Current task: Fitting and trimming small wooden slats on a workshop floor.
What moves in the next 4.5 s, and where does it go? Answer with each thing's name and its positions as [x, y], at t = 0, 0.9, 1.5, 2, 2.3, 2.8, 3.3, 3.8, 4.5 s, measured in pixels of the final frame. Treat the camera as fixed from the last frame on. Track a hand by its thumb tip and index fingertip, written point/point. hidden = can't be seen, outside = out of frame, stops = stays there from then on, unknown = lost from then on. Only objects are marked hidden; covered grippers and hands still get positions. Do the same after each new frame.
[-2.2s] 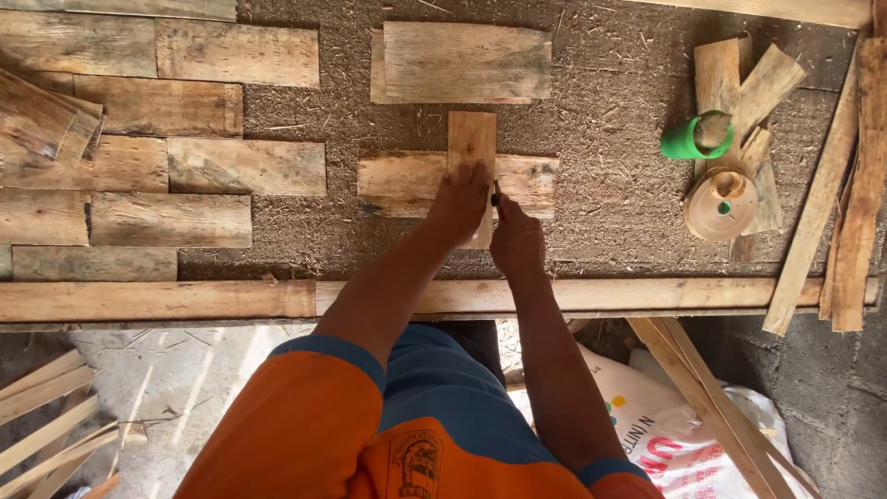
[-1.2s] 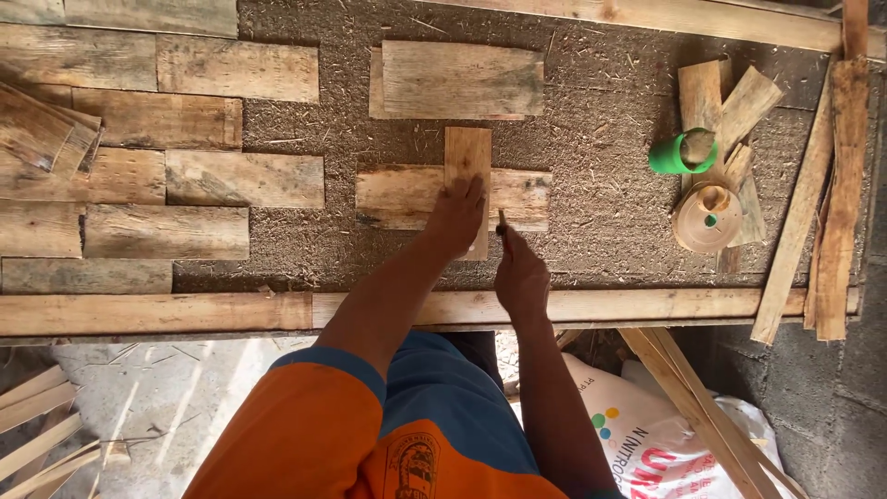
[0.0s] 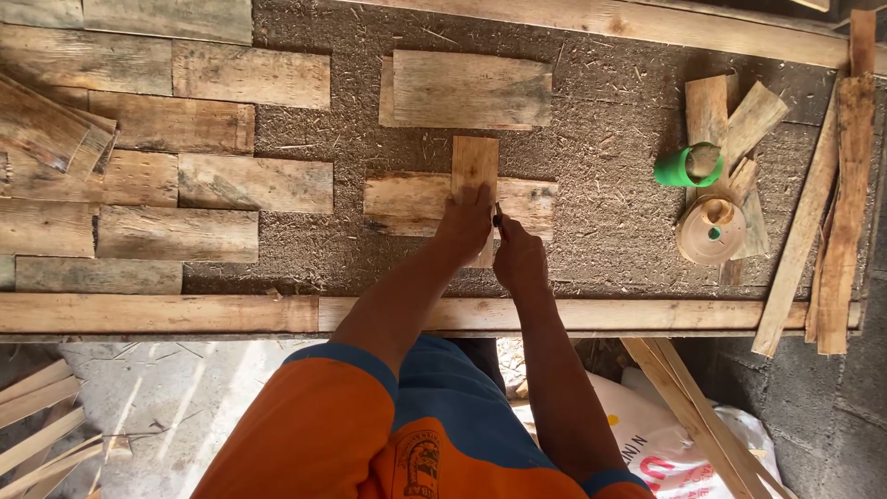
red utility knife: [498, 219] [492, 240] [509, 238] [497, 197] [499, 207] [496, 230] [494, 228] [508, 245] [500, 224]
right hand: [501, 231]/[497, 216] [497, 261]/[494, 243] [512, 259]/[508, 238] [503, 208]/[503, 194] [503, 219]/[499, 205] [502, 251]/[497, 226] [502, 251]/[497, 228] [515, 266]/[510, 246] [505, 244]/[505, 223]

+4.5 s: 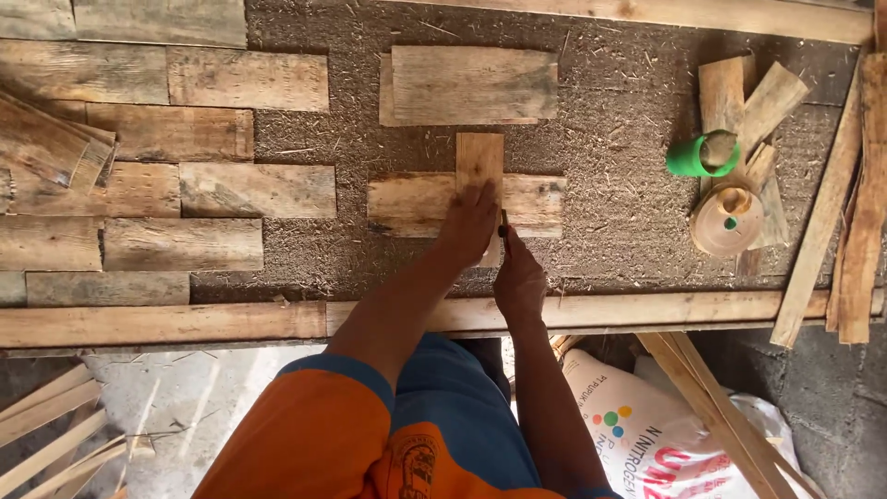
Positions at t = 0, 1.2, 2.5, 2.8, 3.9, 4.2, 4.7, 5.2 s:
red utility knife: [504, 230] [509, 194] [508, 254] [515, 246] [597, 246] [600, 264] stops
square knotted wood offcut: hidden hidden hidden hidden hidden [524, 206] [522, 207] [571, 172]
right hand: [509, 251]/[510, 229] [511, 209]/[508, 189] [512, 275]/[504, 252] [515, 263]/[513, 241] [593, 247]/[605, 247] [562, 200]/[561, 195] [550, 188]/[554, 197] [610, 181]/[616, 181]

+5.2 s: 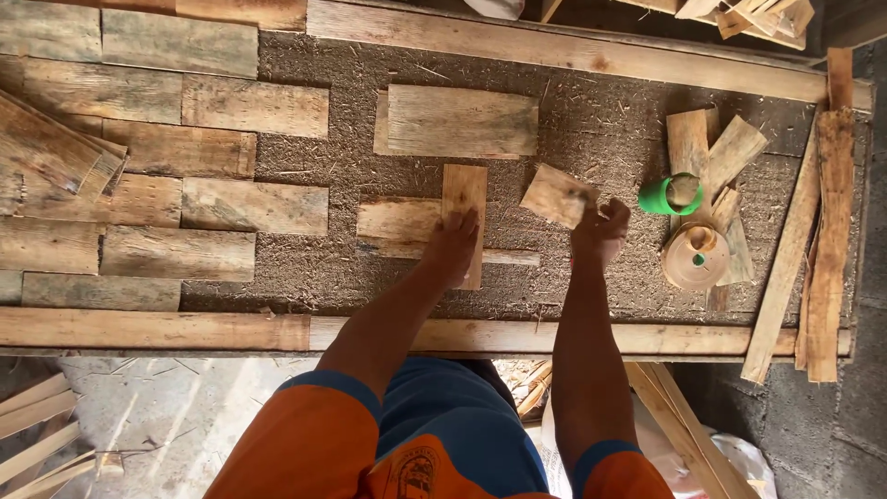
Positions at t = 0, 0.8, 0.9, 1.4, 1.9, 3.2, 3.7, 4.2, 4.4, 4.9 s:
red utility knife: [583, 282] [583, 282] [583, 282] [583, 282] [583, 282] [496, 215] [486, 224] [485, 300] [512, 292] [542, 284]
thin wood strip offcut: [511, 258] [511, 258] [510, 256] [512, 256] [513, 267] [572, 203] stops
left hand: [462, 277]/[472, 218] [463, 273]/[482, 233] [464, 272]/[482, 235] [460, 274]/[481, 236] [465, 274]/[482, 234] [464, 273]/[475, 217] [457, 269]/[475, 214] [460, 273]/[477, 223] [460, 277]/[478, 223] [473, 271]/[492, 239]
right hand: [594, 205]/[600, 205] [528, 251]/[547, 248] [527, 251]/[546, 247] [534, 252]/[543, 253] [532, 274]/[533, 269] [500, 236]/[503, 206] [496, 254]/[492, 216] [494, 326]/[491, 294] [516, 308]/[521, 304] [551, 250]/[571, 240]

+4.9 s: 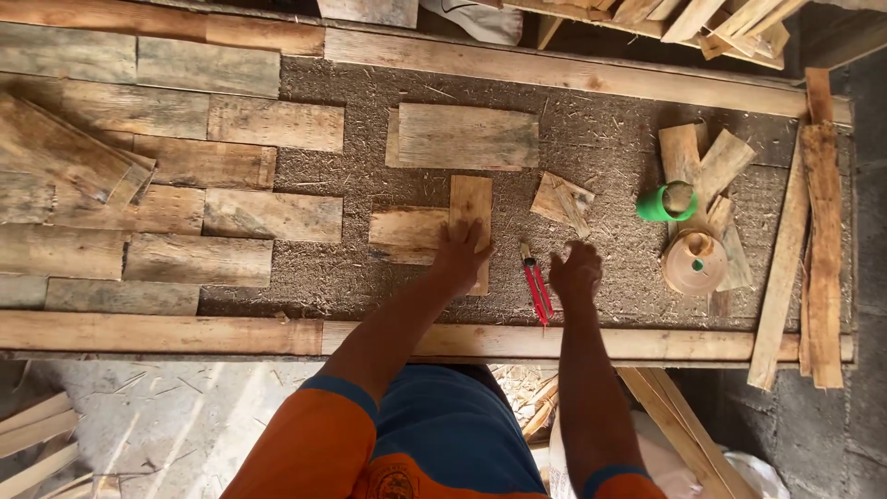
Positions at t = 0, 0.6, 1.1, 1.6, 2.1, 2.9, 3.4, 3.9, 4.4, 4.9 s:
smooth tan template slat: [470, 229] [449, 223] [448, 226] [448, 226] [448, 226] [451, 234] [447, 229] [452, 234] [508, 254] [546, 250]
dark-stained wooden slat: [423, 234] [423, 234] [423, 234] [423, 234] [423, 234] [423, 234] [423, 234] [423, 234] [425, 245] [441, 261]
square knotted wood offcut: [559, 200] [564, 202] [511, 233] [446, 239] [255, 219] outside hidden hidden hidden hidden
thin wood strip offcut: [571, 209] [566, 209] [518, 237] [487, 229] [521, 228] [557, 255] stops
left hand: [476, 276]/[495, 245] [474, 282]/[462, 238] [522, 254]/[512, 248] [452, 256]/[451, 253] [280, 227]/[273, 234] outside [176, 98]/[169, 96] [345, 249]/[342, 243] [383, 251]/[357, 218] [385, 257]/[382, 236]
right hand: [551, 257]/[570, 248] [562, 232]/[591, 196] [513, 264]/[522, 234] [493, 250]/[498, 238] [449, 247]/[457, 223] [407, 292]/[422, 234] [402, 281]/[416, 230] [440, 283]/[471, 244] [491, 296]/[540, 264] [505, 285]/[525, 276]

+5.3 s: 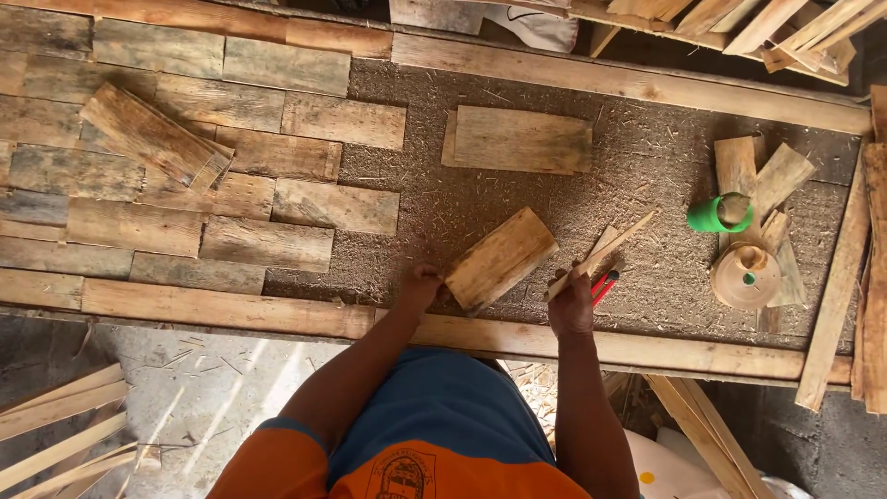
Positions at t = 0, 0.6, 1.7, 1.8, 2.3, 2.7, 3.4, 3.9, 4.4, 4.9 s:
smooth tan template slat: [600, 255] [565, 246] [502, 229] [503, 229] [503, 227] [503, 227] [499, 212] [504, 219] stops
dark-stained wooden slat: [500, 261] [506, 238] [524, 228] [530, 218] stops
left hand: [443, 276]/[443, 273] [474, 279]/[477, 278] [470, 277]/[476, 255] [470, 275]/[476, 248] [467, 275]/[475, 254] [466, 271]/[470, 261] [475, 235]/[474, 230] [493, 194]/[505, 162] [488, 175]/[501, 163] [489, 172]/[506, 162]
right hand: [576, 274]/[572, 264] [567, 278]/[570, 267] [512, 250]/[517, 245] [512, 250]/[517, 244] [513, 248]/[519, 245] [520, 256]/[522, 250] [500, 274]/[505, 245] [502, 277]/[509, 248] [502, 275]/[517, 244] [504, 276]/[518, 243]

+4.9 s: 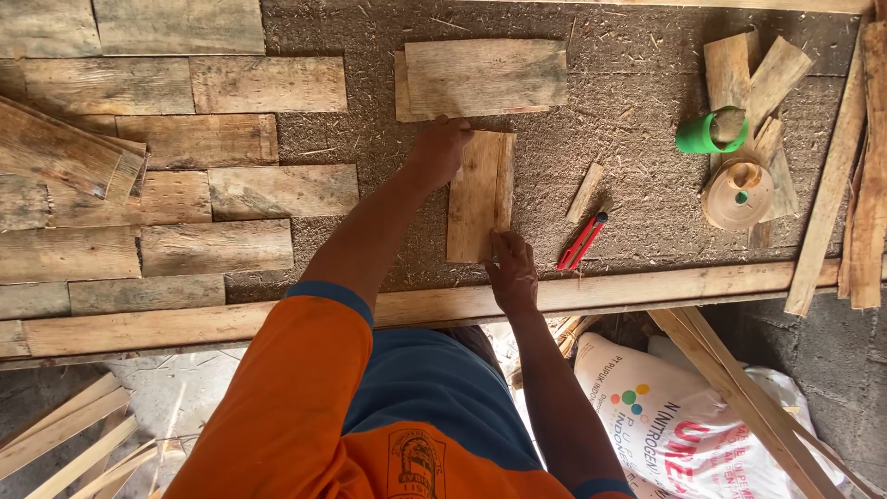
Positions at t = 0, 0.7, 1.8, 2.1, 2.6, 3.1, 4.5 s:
left hand: [451, 149]/[469, 133] [454, 145]/[475, 132] [458, 153]/[474, 131] [457, 154]/[473, 132] [455, 149]/[472, 128] [466, 165]/[454, 166] [475, 206]/[469, 163]

